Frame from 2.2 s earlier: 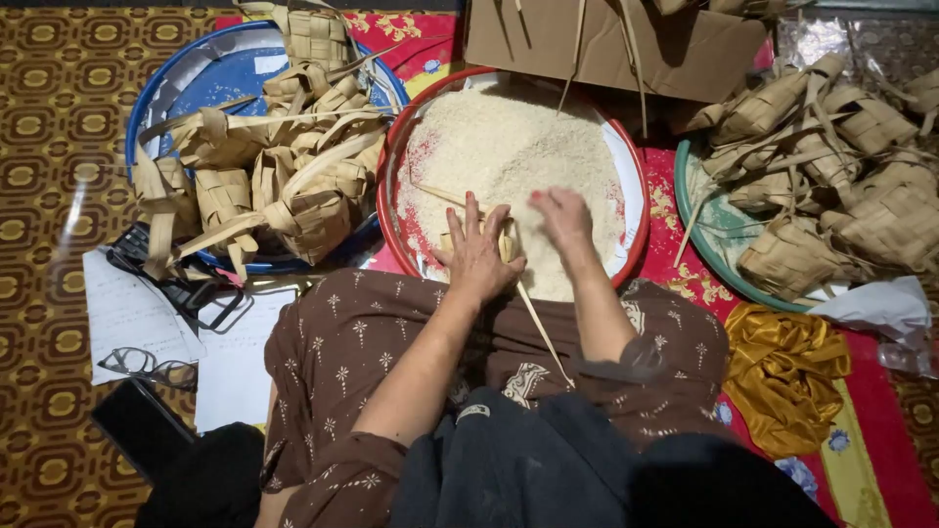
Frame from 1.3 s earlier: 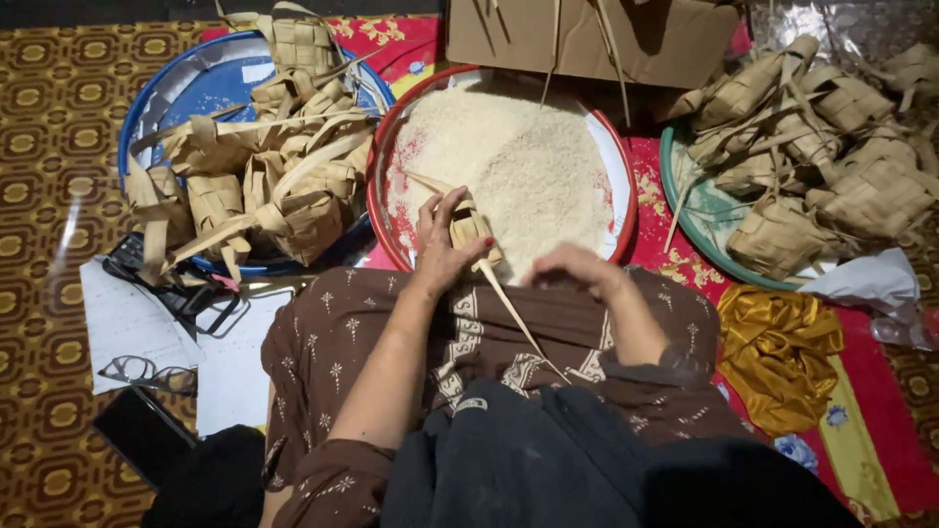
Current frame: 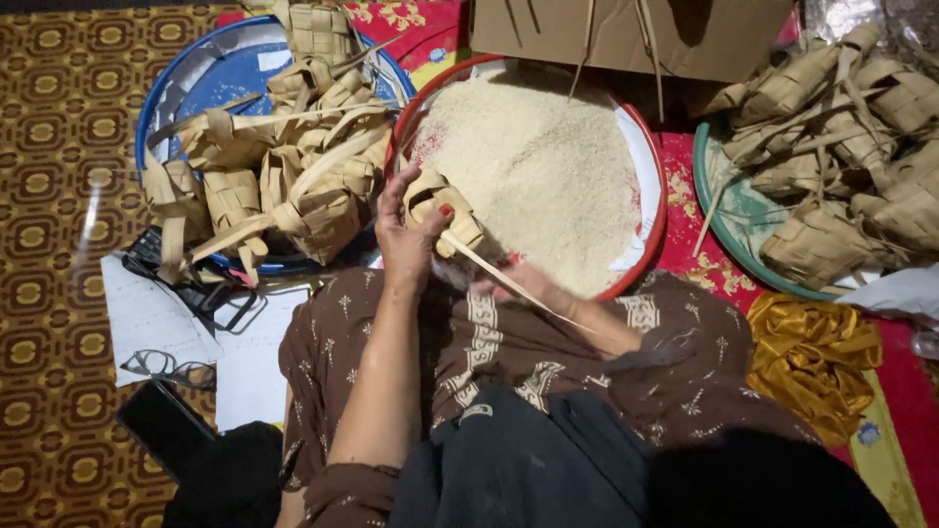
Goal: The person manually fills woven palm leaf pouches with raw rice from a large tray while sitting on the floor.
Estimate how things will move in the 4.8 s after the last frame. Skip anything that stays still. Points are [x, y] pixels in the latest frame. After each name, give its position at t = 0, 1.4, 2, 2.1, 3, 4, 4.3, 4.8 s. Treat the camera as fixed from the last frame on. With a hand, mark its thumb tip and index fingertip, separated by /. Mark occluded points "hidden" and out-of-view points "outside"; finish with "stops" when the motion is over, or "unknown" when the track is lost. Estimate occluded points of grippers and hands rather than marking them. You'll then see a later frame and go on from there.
woven palm leaf pouch: [445, 216] [503, 233] [510, 242] stops
left hand: [450, 206]/[410, 169] [530, 256]/[503, 189] [533, 268]/[515, 203] stops
right hand: [485, 300]/[477, 292] [506, 233]/[509, 209] [535, 221]/[527, 208] [554, 247]/[552, 248] [598, 209]/[587, 207] [538, 185]/[540, 194] [519, 240]/[517, 224] [604, 209]/[607, 212]

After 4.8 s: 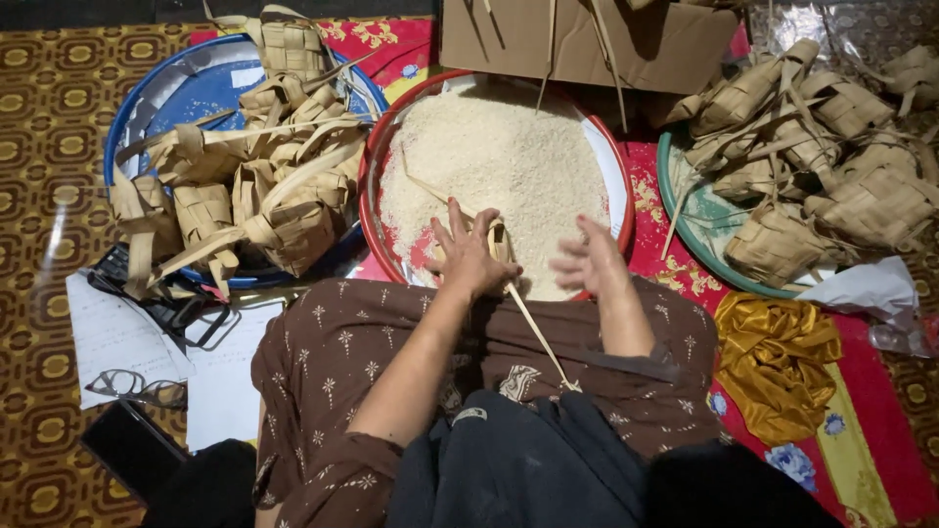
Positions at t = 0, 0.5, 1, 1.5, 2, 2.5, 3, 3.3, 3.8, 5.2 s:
right hand: [580, 216]/[584, 220] [570, 209]/[549, 203] [563, 160]/[547, 179] [569, 194]/[584, 181] [563, 195]/[542, 192] [558, 153]/[541, 173] [588, 174]/[584, 179] [560, 192]/[550, 196] [561, 159]/[545, 175] [576, 180]/[553, 175]

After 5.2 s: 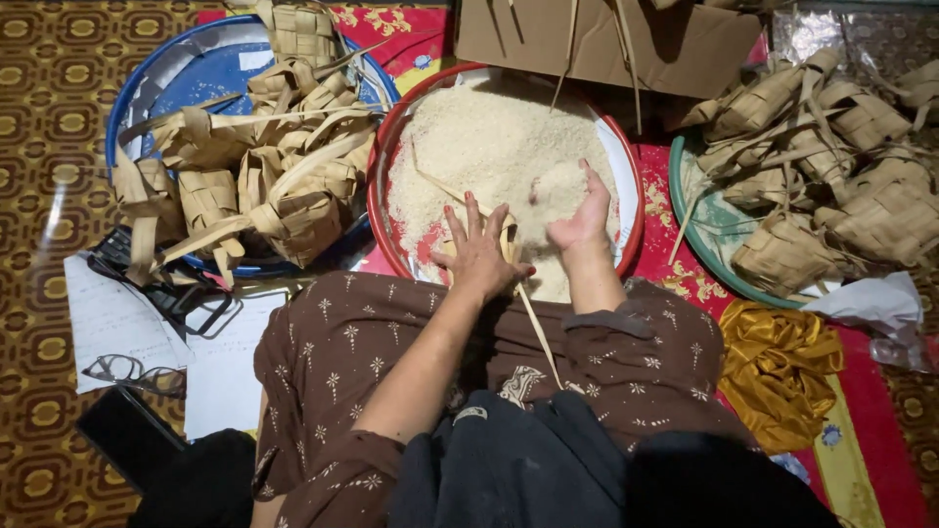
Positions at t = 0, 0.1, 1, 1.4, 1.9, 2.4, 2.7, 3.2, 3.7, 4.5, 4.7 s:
right hand: [591, 180]/[567, 175] [590, 159]/[563, 163] [580, 199]/[569, 207] [574, 163]/[547, 164] [576, 144]/[559, 170] [510, 233]/[512, 211] [489, 231]/[491, 205] [515, 224]/[508, 205] [522, 272]/[500, 239] [558, 173]/[535, 171] [571, 164]/[549, 164]

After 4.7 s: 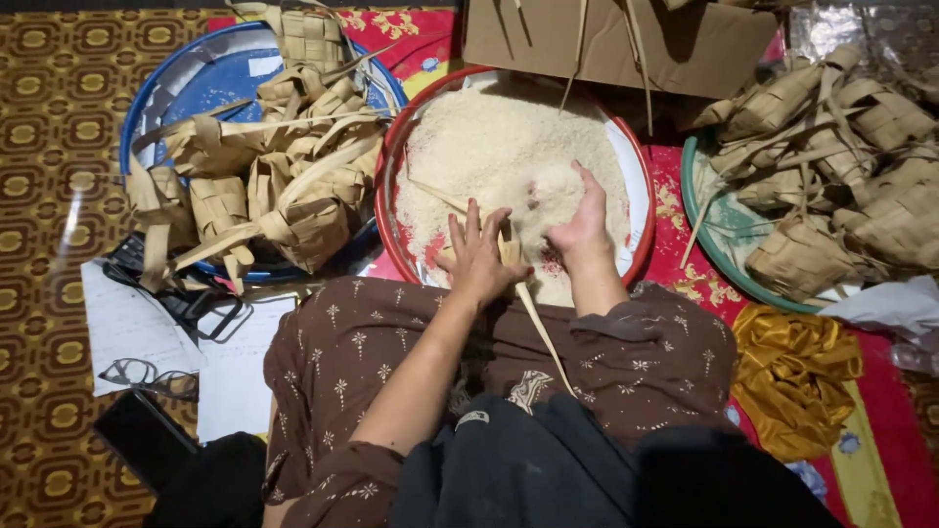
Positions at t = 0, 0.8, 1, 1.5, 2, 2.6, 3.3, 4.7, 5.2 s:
right hand: [580, 169]/[557, 169] [587, 168]/[577, 170] [613, 188]/[604, 208] [573, 163]/[547, 164] [575, 133]/[555, 158] [558, 214]/[549, 214] [583, 134]/[557, 146] [523, 235]/[516, 228] [576, 167]/[551, 168]

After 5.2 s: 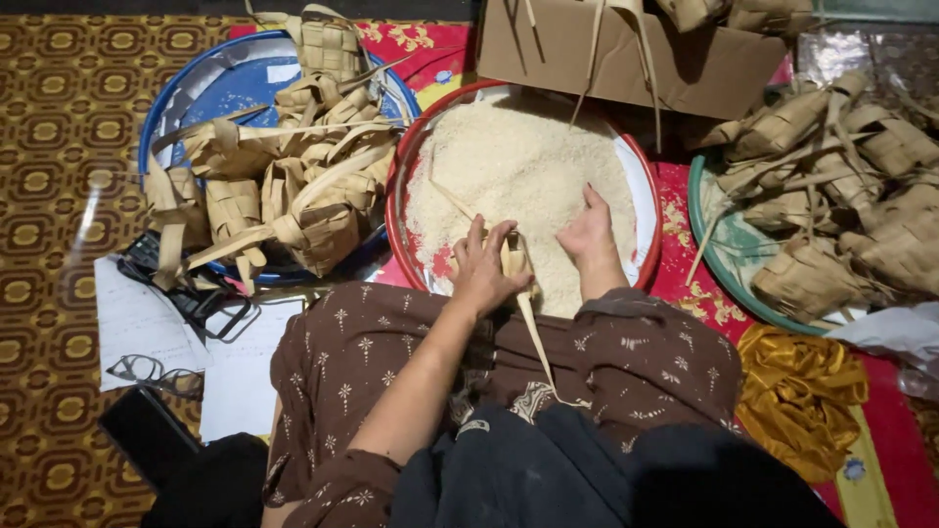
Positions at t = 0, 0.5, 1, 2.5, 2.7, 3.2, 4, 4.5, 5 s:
left hand: [532, 278]/[513, 225] [532, 277]/[513, 228] [532, 280]/[513, 228] [533, 281]/[510, 226] [527, 277]/[509, 230] [522, 277]/[509, 228] [535, 289]/[501, 222] [527, 289]/[493, 219] [531, 286]/[520, 227]
right hand: [583, 182]/[558, 182] [589, 161]/[568, 172] [576, 169]/[549, 185] [576, 166]/[560, 179] [595, 197]/[593, 197] [560, 191]/[537, 189] [533, 213]/[531, 201] [522, 262]/[530, 221] [526, 260]/[527, 236]

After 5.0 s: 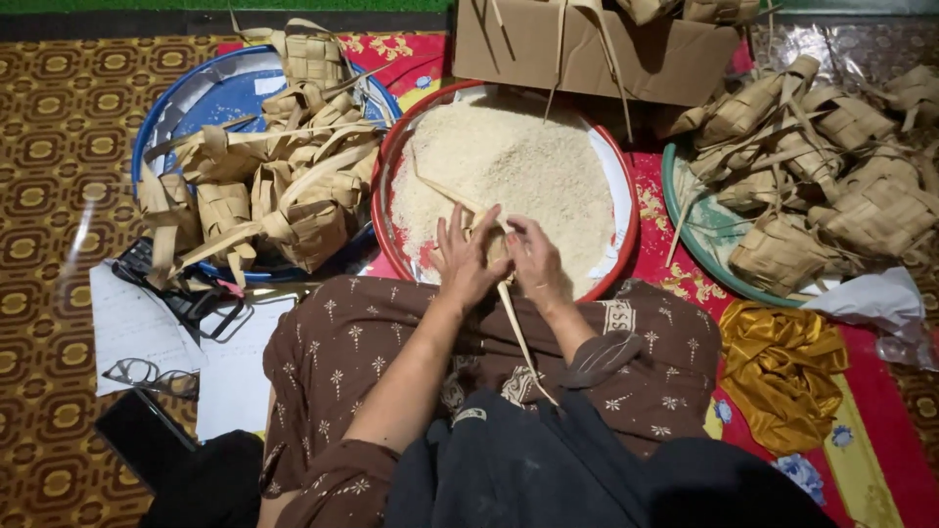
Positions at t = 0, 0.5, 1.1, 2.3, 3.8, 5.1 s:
woven palm leaf pouch: [491, 246] [483, 240] [476, 227] [482, 246] [475, 225] [481, 223]
left hand: [512, 264]/[498, 207] [511, 260]/[492, 208] [496, 223]/[493, 217] [502, 260]/[480, 205] [512, 270]/[449, 191] [498, 269]/[467, 199]
right hand: [505, 239]/[506, 217] [493, 237]/[489, 216] [504, 195]/[522, 193] [485, 244]/[486, 232] [469, 253]/[475, 240] [474, 252]/[474, 229]

